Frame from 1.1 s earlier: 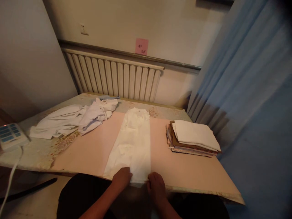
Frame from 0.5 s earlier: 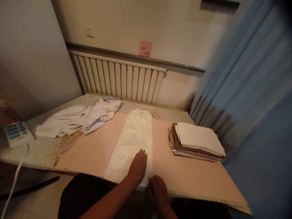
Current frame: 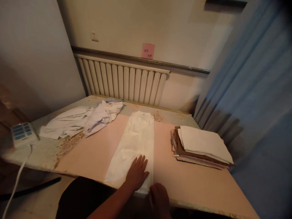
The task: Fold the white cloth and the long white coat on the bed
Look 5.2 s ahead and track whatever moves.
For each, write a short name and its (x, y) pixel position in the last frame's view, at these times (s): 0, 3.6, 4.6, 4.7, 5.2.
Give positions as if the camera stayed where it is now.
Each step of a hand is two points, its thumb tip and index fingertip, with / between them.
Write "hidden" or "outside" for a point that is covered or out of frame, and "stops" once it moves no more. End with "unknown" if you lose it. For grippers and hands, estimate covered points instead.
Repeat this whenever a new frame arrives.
left hand: (146, 172)/(148, 160) (145, 172)/(147, 160) (145, 173)/(147, 159) (145, 174)/(147, 160) (148, 183)/(151, 169)
right hand: (154, 192)/(151, 192) (154, 180)/(153, 181) (141, 148)/(143, 142) (141, 147)/(145, 140) (141, 144)/(144, 139)

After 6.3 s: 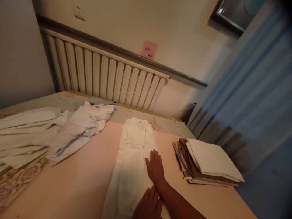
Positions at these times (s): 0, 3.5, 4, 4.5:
long white coat: (135, 161) (135, 154) (136, 156) (135, 165)
right hand: (147, 159)/(152, 152) (146, 124)/(146, 124) (153, 128)/(151, 125) (151, 170)/(150, 159)

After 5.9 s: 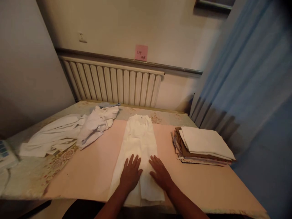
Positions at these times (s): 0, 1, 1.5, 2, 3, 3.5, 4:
long white coat: (139, 153) (137, 154) (138, 154) (138, 154) (142, 161) stops
left hand: (139, 169)/(141, 159) (111, 177)/(113, 178) (113, 179)/(112, 183) (111, 185)/(113, 173) (109, 204)/(122, 186) (115, 200)/(129, 185) (125, 198)/(137, 186)
right hand: (151, 172)/(149, 160) (167, 191)/(161, 177) (163, 182)/(156, 175) (160, 182)/(153, 177) (169, 192)/(160, 187) (168, 192)/(160, 185) (166, 193)/(158, 184)

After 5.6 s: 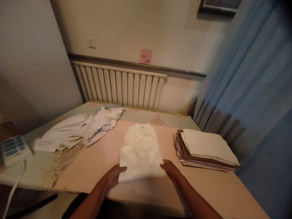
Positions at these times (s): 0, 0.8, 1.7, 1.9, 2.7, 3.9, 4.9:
long white coat: (142, 153) (146, 168) stops
left hand: (129, 170)/(132, 165) (129, 178)/(133, 174) (130, 160)/(133, 156) (128, 161)/(128, 154) (140, 169)/(141, 159) stops
right hand: (159, 165)/(160, 167) (166, 179)/(167, 181) (167, 165)/(164, 160) (168, 164)/(166, 156) (153, 171)/(153, 161) stops

